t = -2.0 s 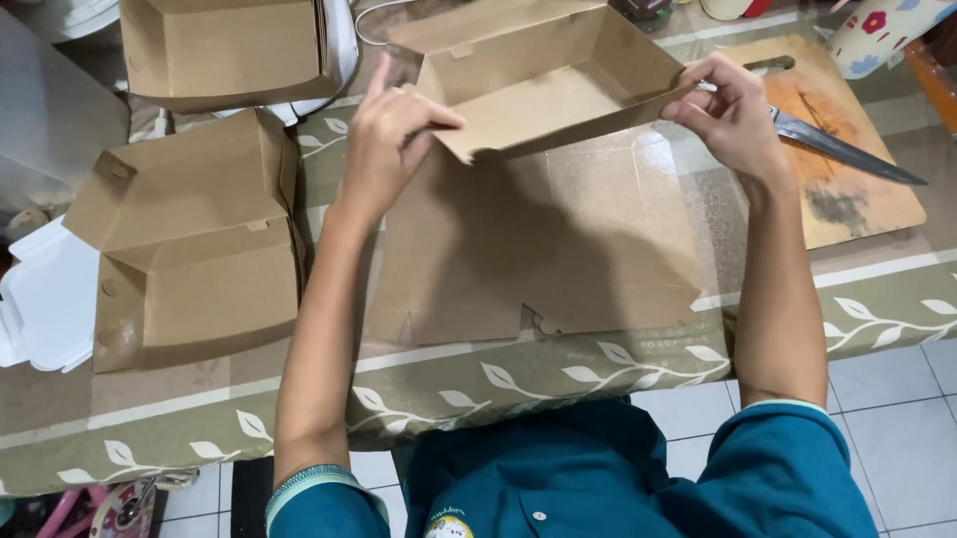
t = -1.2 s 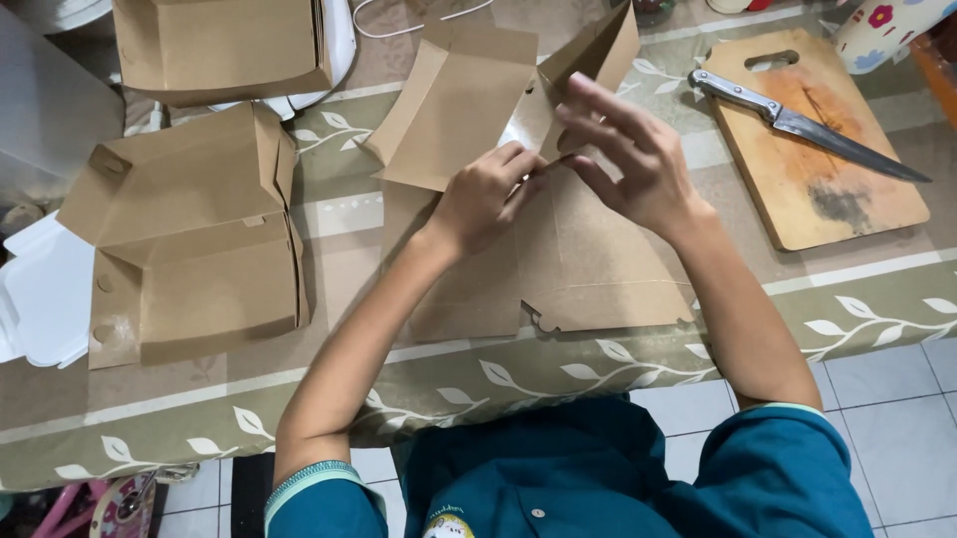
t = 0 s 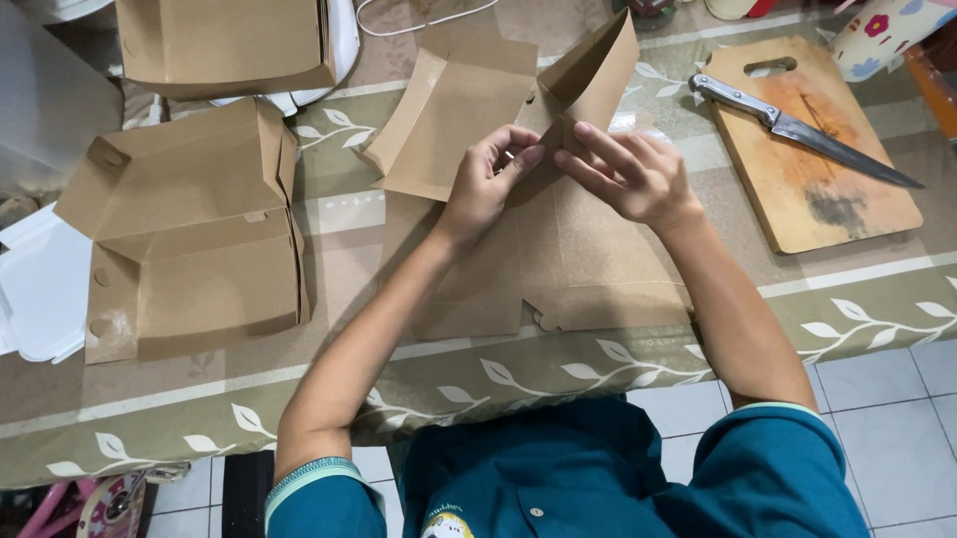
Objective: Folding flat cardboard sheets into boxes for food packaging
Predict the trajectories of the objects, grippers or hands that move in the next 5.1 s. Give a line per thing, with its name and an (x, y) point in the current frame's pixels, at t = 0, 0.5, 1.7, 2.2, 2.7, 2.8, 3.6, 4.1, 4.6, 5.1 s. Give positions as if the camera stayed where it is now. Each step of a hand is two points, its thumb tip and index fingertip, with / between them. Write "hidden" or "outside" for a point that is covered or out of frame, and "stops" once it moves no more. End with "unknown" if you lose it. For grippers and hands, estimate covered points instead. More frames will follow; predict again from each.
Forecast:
brown cardboard food box: (511, 112) (513, 116) (490, 105) (491, 102) (486, 103) (484, 105) (483, 101) (493, 93) (485, 94) (492, 87)
left hand: (541, 149)/(546, 147) (546, 154)/(554, 161) (539, 139)/(534, 128) (540, 144)/(536, 149) (542, 153)/(544, 150) (551, 160)/(550, 155) (550, 179)/(541, 158) (531, 156)/(519, 138) (523, 143)/(523, 142) (515, 123)/(510, 118)
right hand: (597, 152)/(562, 158) (607, 152)/(567, 159) (579, 130)/(583, 130) (563, 138)/(611, 111) (585, 129)/(590, 133) (605, 112)/(604, 119) (590, 134)/(604, 122) (614, 111)/(630, 110) (586, 120)/(628, 80) (549, 162)/(535, 155)

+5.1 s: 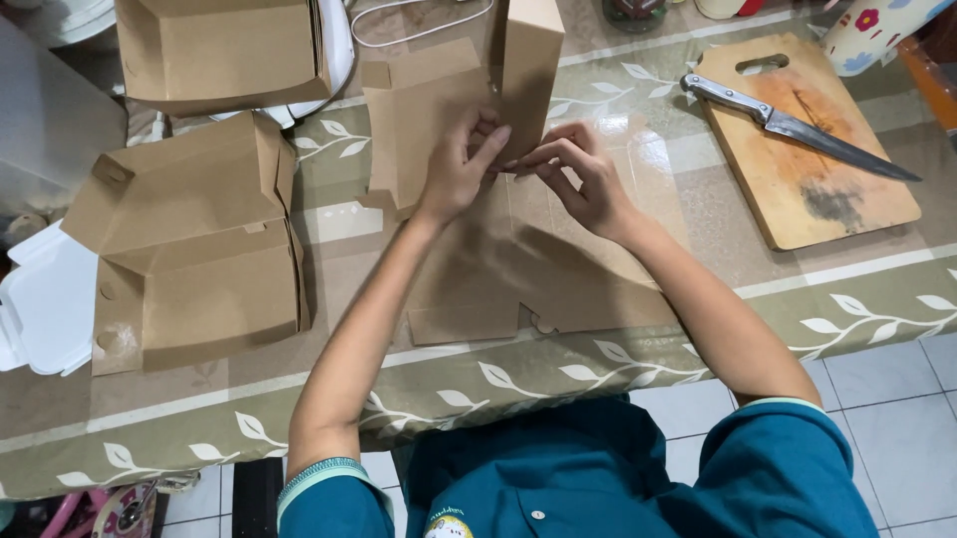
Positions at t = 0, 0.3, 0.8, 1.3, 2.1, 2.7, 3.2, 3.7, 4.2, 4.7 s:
brown cardboard food box: (478, 93) (474, 91) (486, 106) (486, 103) (475, 111) (488, 114) (513, 108) (526, 98) (533, 82) (533, 82)
left hand: (502, 128)/(499, 123) (504, 128)/(501, 124) (523, 145)/(520, 141) (525, 156)/(522, 150) (520, 155)/(518, 141) (530, 163)/(530, 160) (464, 243)/(462, 202) (463, 204)/(458, 189) (505, 152)/(497, 149) (511, 161)/(523, 158)
right hand: (537, 165)/(523, 158) (534, 171)/(531, 159) (547, 150)/(549, 161) (552, 149)/(557, 157) (543, 153)/(547, 153) (586, 130)/(606, 117) (664, 111)/(622, 81) (509, 202)/(501, 202) (533, 172)/(529, 176) (534, 178)/(538, 184)

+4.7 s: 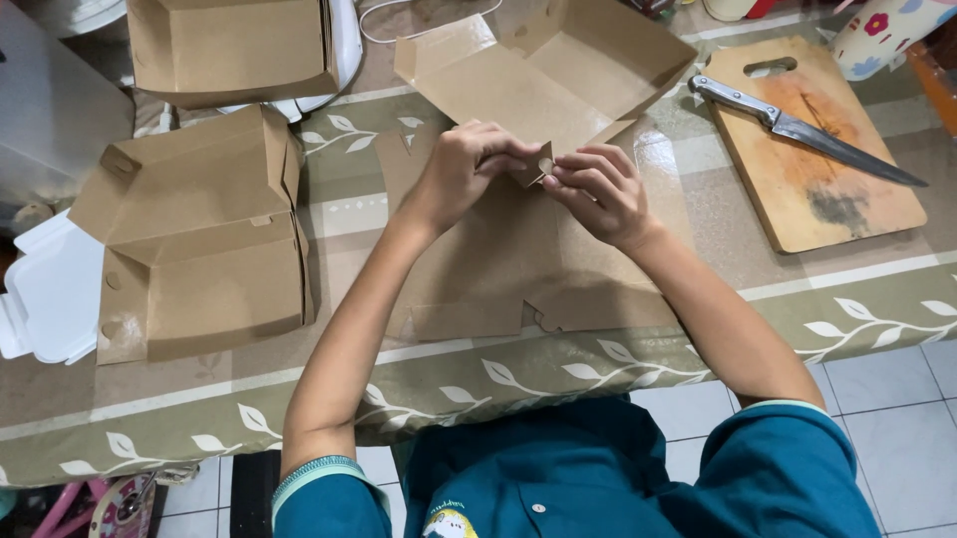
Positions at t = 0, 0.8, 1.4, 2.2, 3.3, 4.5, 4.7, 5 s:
left hand: (521, 160)/(533, 157) (523, 173)/(534, 159) (528, 178)/(535, 163) stops

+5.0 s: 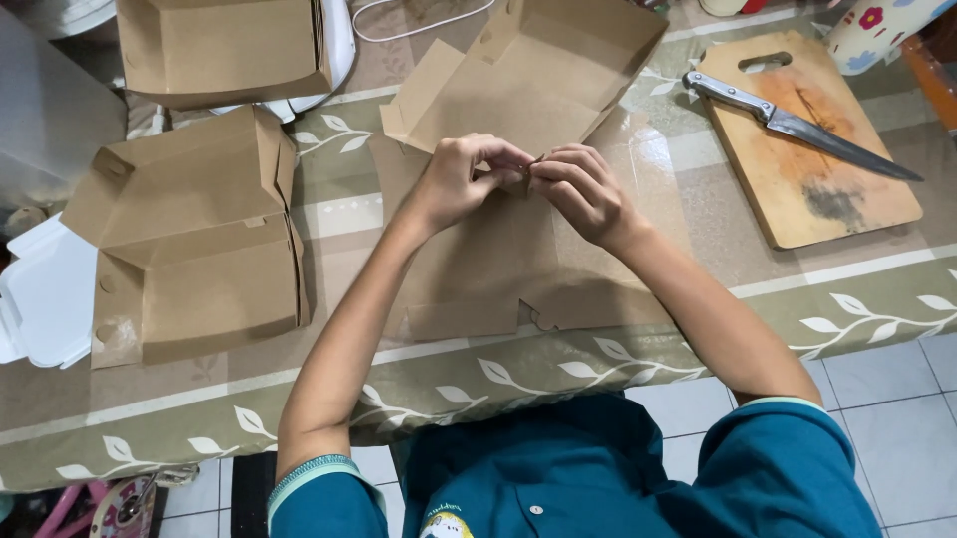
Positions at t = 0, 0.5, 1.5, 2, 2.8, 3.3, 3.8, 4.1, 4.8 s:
brown cardboard food box: (526, 84) (522, 85) (515, 88) (513, 84) (500, 101) (502, 99) (502, 88) (519, 109) (541, 91)
left hand: (523, 179)/(531, 163) (517, 178)/(527, 163) (517, 188)/(528, 173) (514, 189)/(523, 175) (498, 217)/(481, 201) (497, 216)/(486, 207) (504, 215)/(498, 199) (518, 225)/(509, 218) (516, 210)/(526, 199)
right hand: (533, 185)/(533, 185) (528, 185)/(532, 187) (531, 194)/(532, 195) (523, 187)/(528, 195) (501, 198)/(497, 203) (493, 185)/(506, 192) (433, 191)/(454, 177) (504, 211)/(503, 208) (616, 181)/(591, 161)

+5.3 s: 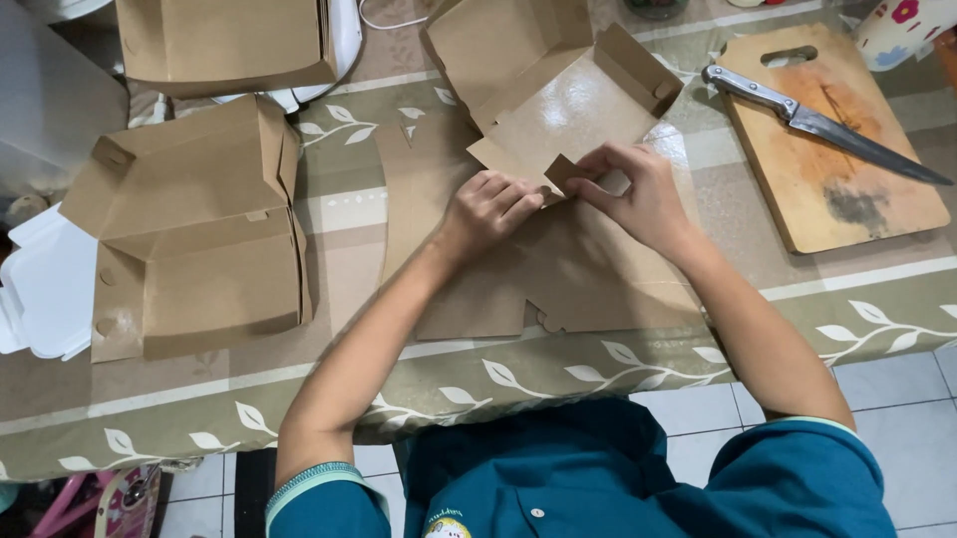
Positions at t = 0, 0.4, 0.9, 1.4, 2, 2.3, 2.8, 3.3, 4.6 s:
left hand: (541, 199)/(538, 201) (545, 200)/(537, 207) (544, 199)/(532, 209) (546, 198)/(537, 205) (541, 200)/(539, 206) (542, 203)/(536, 206) (530, 215)/(537, 189) (545, 220)/(546, 197) (673, 77)/(666, 48)
right hand: (569, 184)/(577, 168) (571, 186)/(564, 178) (562, 189)/(555, 182) (559, 190)/(550, 186) (556, 195)/(548, 191) (557, 198)/(548, 194) (562, 194)/(556, 200) (556, 197)/(555, 205) (613, 141)/(636, 74)

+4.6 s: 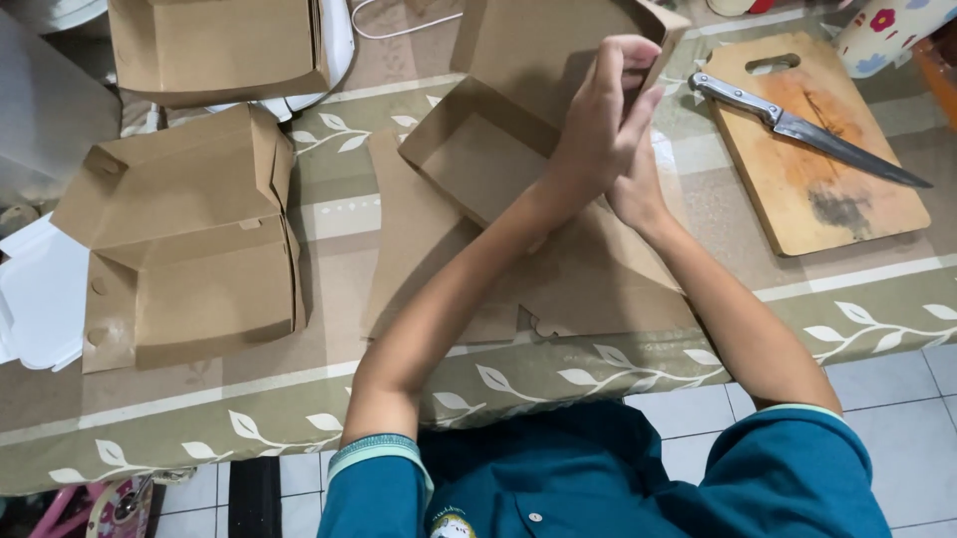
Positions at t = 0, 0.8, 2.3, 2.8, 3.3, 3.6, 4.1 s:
brown cardboard food box: (535, 112) (529, 144) (526, 128) (526, 128) (526, 128) (526, 128) hidden
stack of open brown cardboard boxes: (184, 235) (184, 235) (185, 244) (188, 225) (473, 79) (533, 94) (527, 115)
left hand: (660, 86)/(652, 58) (478, 128)/(493, 130) (105, 297)/(98, 284) (96, 302)/(88, 261) (360, 122)/(344, 80) (443, 132)/(428, 100) (441, 165)/(433, 128)
right hand: (604, 148)/(625, 82) (593, 125)/(618, 62) (270, 252)/(296, 219) (308, 234)/(320, 191) (584, 75)/(571, 98) (629, 91)/(600, 98) (623, 116)/(614, 133)

